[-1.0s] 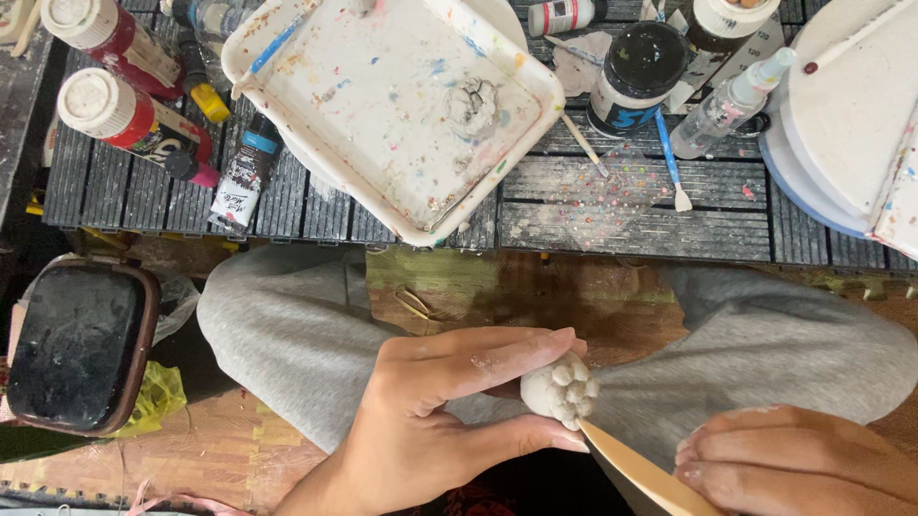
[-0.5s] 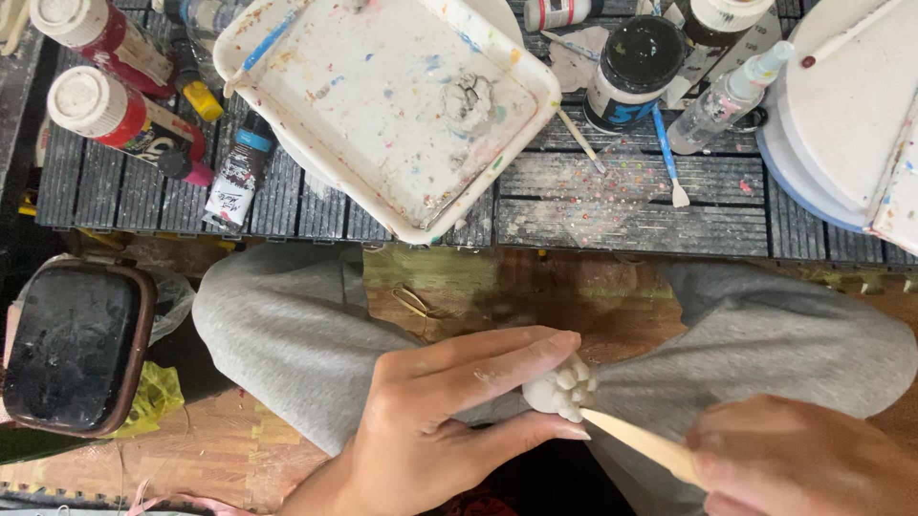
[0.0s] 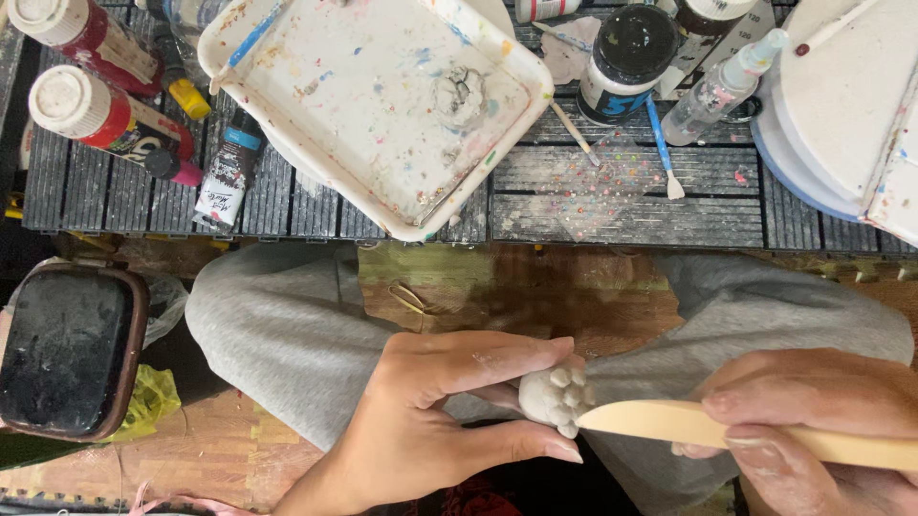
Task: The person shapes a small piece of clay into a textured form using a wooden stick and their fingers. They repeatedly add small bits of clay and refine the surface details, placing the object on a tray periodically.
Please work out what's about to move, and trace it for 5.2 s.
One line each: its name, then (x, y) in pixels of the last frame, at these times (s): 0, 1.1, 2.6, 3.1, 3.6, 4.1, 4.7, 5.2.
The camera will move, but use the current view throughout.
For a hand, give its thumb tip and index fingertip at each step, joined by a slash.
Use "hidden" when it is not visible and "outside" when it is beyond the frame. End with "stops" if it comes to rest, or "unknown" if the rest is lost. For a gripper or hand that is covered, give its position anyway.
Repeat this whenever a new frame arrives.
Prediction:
small textured gray clay figure: (556, 396) (567, 398) (528, 360) (523, 364) (530, 377) (535, 397) (537, 409) (544, 408)
wooden sculpting stick: (753, 433) (702, 469) (618, 442) (592, 451) (725, 406) (700, 420) (711, 425) (700, 454)
left hand: (558, 450)/(560, 349) (565, 453)/(572, 350) (541, 395)/(529, 330) (531, 397)/(524, 332) (546, 411)/(554, 341) (556, 437)/(562, 365) (552, 452)/(564, 373) (548, 459)/(556, 363)
right hand: (729, 424)/(717, 397) (720, 508)/(727, 461) (623, 463)/(626, 440) (582, 473)/(593, 460) (739, 433)/(702, 406) (709, 441)/(676, 413) (733, 447)/(696, 416) (732, 472)/(681, 435)

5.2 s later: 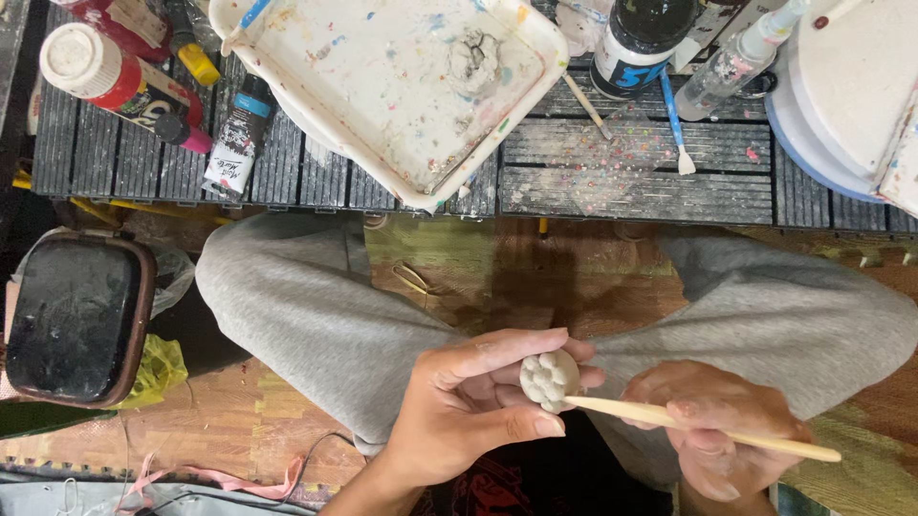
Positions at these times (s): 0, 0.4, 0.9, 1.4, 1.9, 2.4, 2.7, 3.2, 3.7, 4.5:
small textured gray clay figure: (549, 378) (552, 385) (557, 393) (550, 387) (543, 379) (542, 378) (533, 374) (540, 378) (534, 384) (514, 350)
wooden sculpting stick: (700, 427) (698, 450) (726, 465) (662, 474) (642, 477) (612, 476) (592, 471) (660, 446) (670, 478) (678, 391)
left hand: (552, 427)/(562, 335) (552, 429)/(567, 343) (552, 444)/(573, 357) (549, 440)/(560, 350) (545, 430)/(536, 348) (549, 422)/(535, 340) (525, 411)/(527, 341) (523, 412)/(523, 348) (527, 428)/(516, 366) (530, 378)/(529, 317)
right hand: (731, 444)/(682, 409) (706, 465)/(686, 435) (736, 479)/(705, 448) (670, 490)/(664, 455) (642, 498)/(660, 462) (609, 482)/(623, 475) (585, 491)/(594, 482) (685, 471)/(668, 438) (689, 507)/(680, 459) (674, 412)/(664, 375)

